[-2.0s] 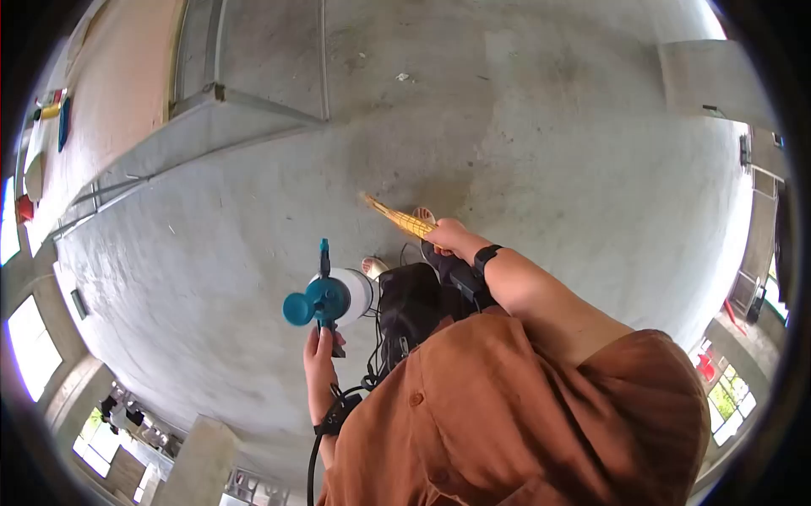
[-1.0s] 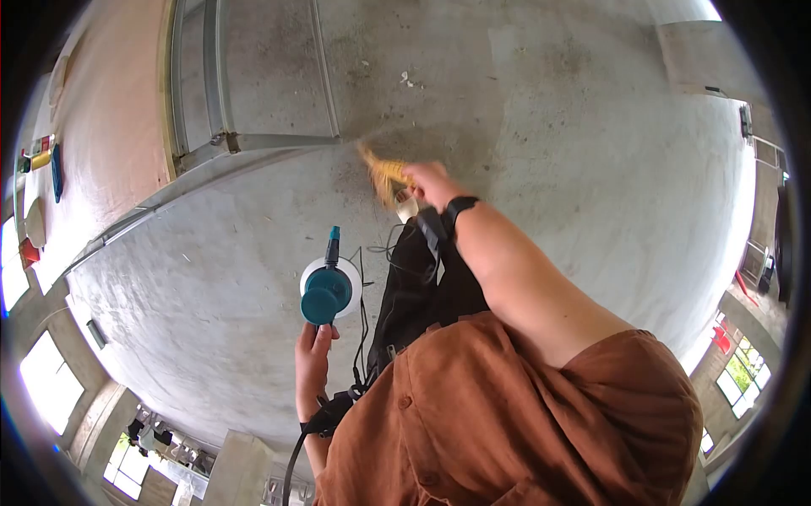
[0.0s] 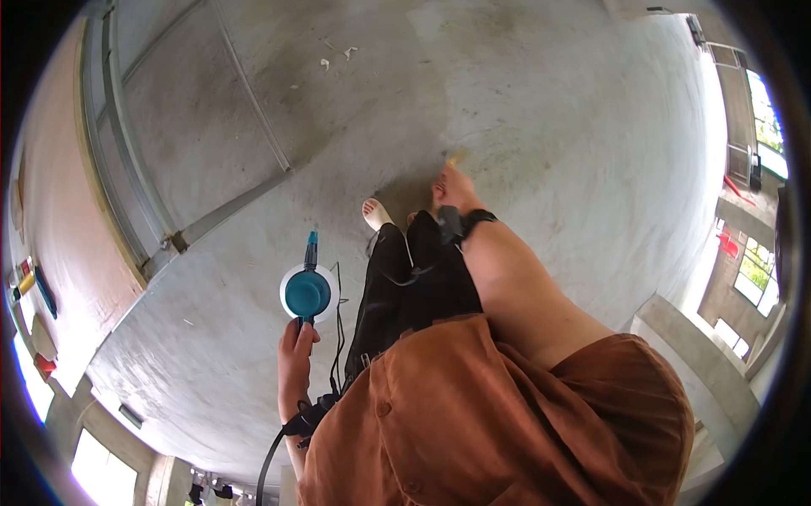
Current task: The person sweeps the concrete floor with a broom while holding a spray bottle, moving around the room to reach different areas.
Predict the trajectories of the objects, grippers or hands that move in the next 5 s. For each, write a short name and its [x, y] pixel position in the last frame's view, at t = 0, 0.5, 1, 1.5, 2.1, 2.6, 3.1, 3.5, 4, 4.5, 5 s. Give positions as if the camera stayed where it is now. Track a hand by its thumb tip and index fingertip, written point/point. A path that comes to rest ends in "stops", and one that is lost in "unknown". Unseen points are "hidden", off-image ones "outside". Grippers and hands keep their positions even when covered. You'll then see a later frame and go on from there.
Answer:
straw hand broom: [451, 164] [453, 105] [488, 100] [473, 3] outside [518, 63] [550, 89] [524, 46] [510, 39] outside outside
teal and white pump spray bottle: [309, 291] [315, 261] [326, 201] [363, 101] [366, 80] [388, 62] [339, 103] [297, 164] [270, 208] [264, 205] [358, 185]
left hand: [305, 325]/[313, 334] [308, 297]/[314, 308] [312, 237]/[323, 253] [346, 128]/[358, 140] [359, 99]/[368, 115] [383, 86]/[383, 106] [330, 123]/[338, 146] [283, 185]/[303, 199] [259, 234]/[285, 234] [261, 226]/[289, 228] [358, 222]/[388, 214]
right hand: [441, 168]/[439, 174] [475, 149]/[474, 155] [481, 111]/[481, 117] [490, 38]/[489, 43] outside [539, 87]/[539, 97] [570, 110]/[569, 118] [565, 76]/[564, 86] [554, 46]/[553, 58] outside/[551, 7] outside

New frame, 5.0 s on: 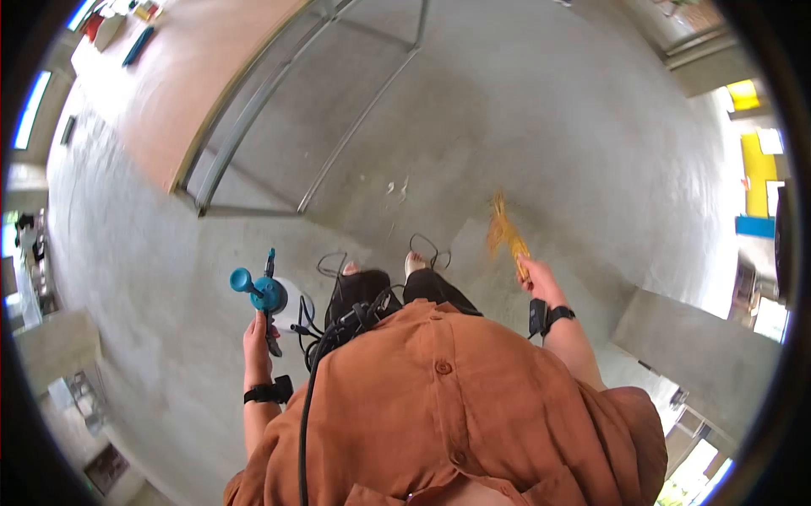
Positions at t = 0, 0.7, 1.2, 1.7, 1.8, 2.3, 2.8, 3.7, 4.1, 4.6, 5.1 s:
straw hand broom: [511, 237] [349, 220] [321, 202] [373, 160] [357, 183] [411, 147] [398, 207] [434, 208] [463, 177] [501, 155] [534, 240]
teal and white pump spray bottle: [275, 300] [287, 335] [280, 338] [280, 331] [279, 326] [283, 320] [289, 319] [307, 311] [329, 297] [360, 268] [412, 206]
left hand: [257, 311]/[272, 321] [264, 354]/[288, 360] [260, 361]/[280, 365] [258, 350]/[277, 356] [257, 347]/[276, 353] [262, 340]/[278, 347] [266, 339]/[283, 346] [282, 329]/[296, 337] [304, 312]/[316, 322] [344, 287]/[348, 296] [394, 221]/[393, 233]
right hand: [521, 256]/[521, 265] [390, 238]/[388, 225] [352, 195]/[352, 195] [408, 177]/[407, 174] [401, 196]/[399, 194] [434, 170]/[434, 171] [433, 217]/[433, 217] [466, 224]/[466, 223] [494, 214]/[492, 205] [513, 200]/[516, 198] [538, 274]/[537, 279]

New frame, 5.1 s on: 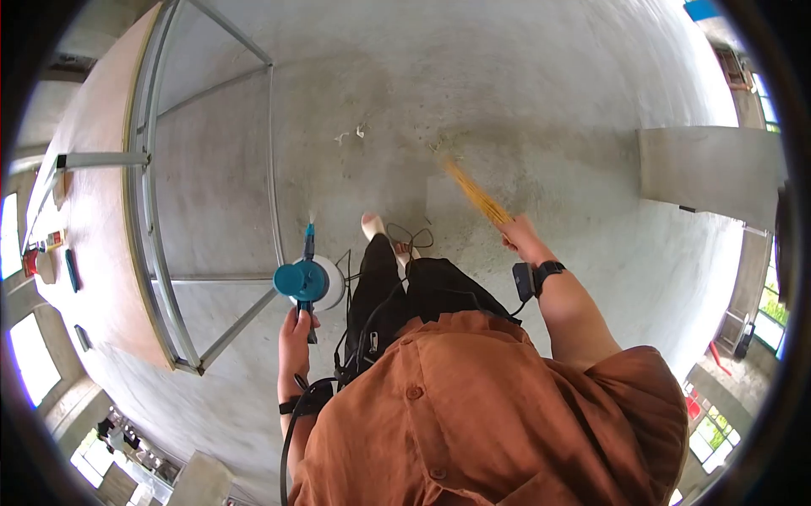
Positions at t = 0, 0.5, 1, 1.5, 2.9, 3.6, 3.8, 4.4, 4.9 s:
straw hand broom: [474, 192] [512, 216] [441, 93] [518, 147] [470, 35] [428, 52] [415, 62] [343, 115] [347, 32]
teal and white pump spray bottle: [312, 281] [328, 214] [323, 150] [356, 104] [381, 103] [342, 140] [341, 167] [340, 184] [339, 178]
left hand: [303, 310]/[313, 314] [305, 228]/[315, 242] [302, 162]/[308, 178] [334, 112]/[340, 126] [371, 115]/[381, 128] [345, 154]/[357, 165] [346, 178]/[359, 189] [347, 193]/[362, 200] [349, 185]/[362, 192]
right hand: [498, 226]/[502, 230] [515, 229]/[513, 237] [448, 122]/[448, 129] [512, 182]/[514, 189] [507, 57]/[505, 65] [474, 56]/[481, 61] [453, 58]/[459, 60] [366, 101]/[377, 99] [380, 28]/[384, 25]

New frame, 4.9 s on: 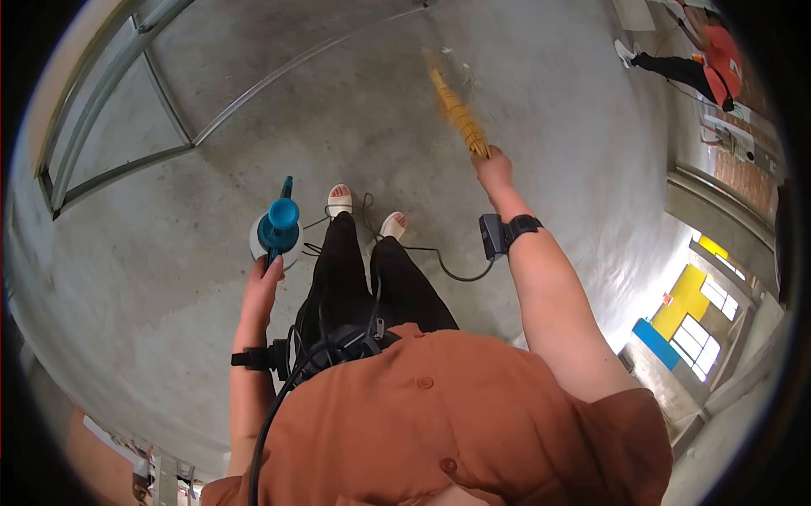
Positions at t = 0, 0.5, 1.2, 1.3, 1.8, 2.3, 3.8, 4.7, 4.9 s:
straw hand broom: [459, 114] [407, 191] [366, 140] [372, 130] [422, 94] [261, 160] [181, 86] [399, 9] [369, 32]
teal and white pump spray bottle: [278, 235] [293, 220] [296, 219] [295, 220] [278, 218] [248, 240] [262, 256] [250, 248] [255, 244]
left hand: [278, 258]/[281, 268] [291, 252]/[289, 255] [298, 248]/[295, 254] [297, 250]/[292, 250] [284, 245]/[283, 250] [260, 266]/[265, 269] [272, 285]/[280, 283] [259, 277]/[270, 277] [261, 273]/[273, 275]
right hand: [474, 156]/[481, 154] [441, 218]/[448, 212] [405, 165]/[406, 171] [407, 150]/[406, 156] [465, 145]/[470, 143] [323, 160]/[319, 151] [219, 71]/[216, 69] [455, 16]/[447, 10] [440, 46]/[429, 31]

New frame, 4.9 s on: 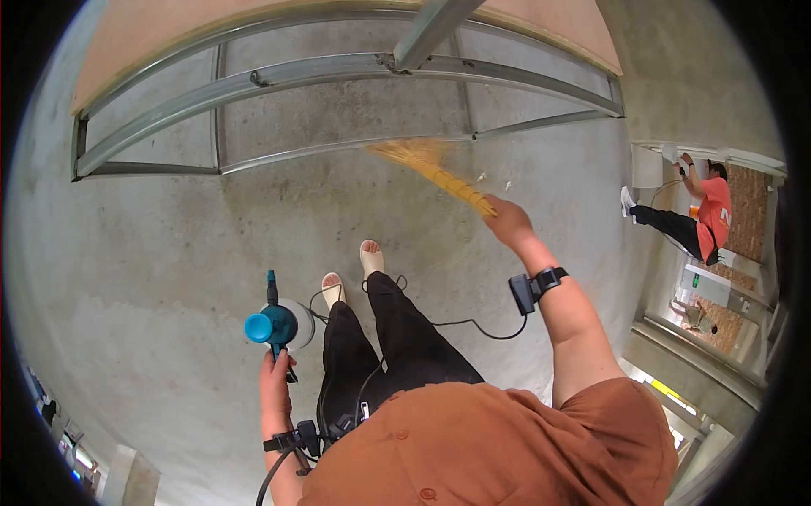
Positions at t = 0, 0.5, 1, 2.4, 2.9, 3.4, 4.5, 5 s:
straw hand broom: [440, 176] [362, 118] [487, 187] [464, 116] [489, 116] [486, 155] [503, 239] [545, 253]
teal and white pump spray bottle: [281, 324] [295, 327] [320, 298] [339, 225] [356, 197] [374, 197] [448, 233] [473, 253]
left hand: [281, 352]/[288, 355] [296, 352]/[301, 356] [320, 324]/[322, 330] [333, 247]/[329, 258] [346, 216]/[340, 223] [363, 216]/[357, 225] [439, 248]/[430, 255] [466, 265]/[453, 273]
right hand: [490, 215]/[486, 197] [392, 136]/[392, 137] [515, 213]/[516, 212] [476, 132]/[467, 137] [493, 142]/[491, 146] [492, 202]/[484, 199] [514, 268]/[505, 270] [533, 290]/[526, 287]

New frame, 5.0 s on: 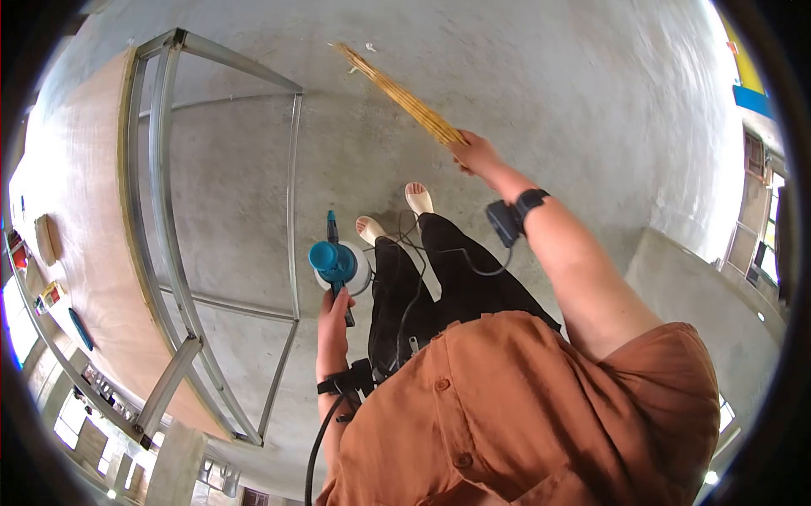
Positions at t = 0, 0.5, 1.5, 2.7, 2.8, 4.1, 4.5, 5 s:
straw hand broom: [408, 102] [542, 213] [454, 102] [433, 200] [434, 174] [436, 301] [438, 267] [441, 302]
teal and white pump spray bottle: [340, 266] [344, 237] [302, 194] [312, 124] [316, 124] [334, 122] [340, 125] [342, 128]
left hand: [341, 291]/[349, 298] [332, 258]/[343, 261] [265, 221]/[277, 231] [277, 130]/[277, 144] [282, 131]/[282, 146] [297, 119]/[299, 133] [305, 120]/[307, 133] [307, 126]/[306, 138]
right hand: [450, 144]/[449, 141] [569, 229]/[563, 241] [458, 139]/[454, 145] [392, 196]/[399, 197] [393, 173]/[398, 177] [435, 317]/[429, 319] [437, 288]/[431, 289] [422, 323]/[416, 325]

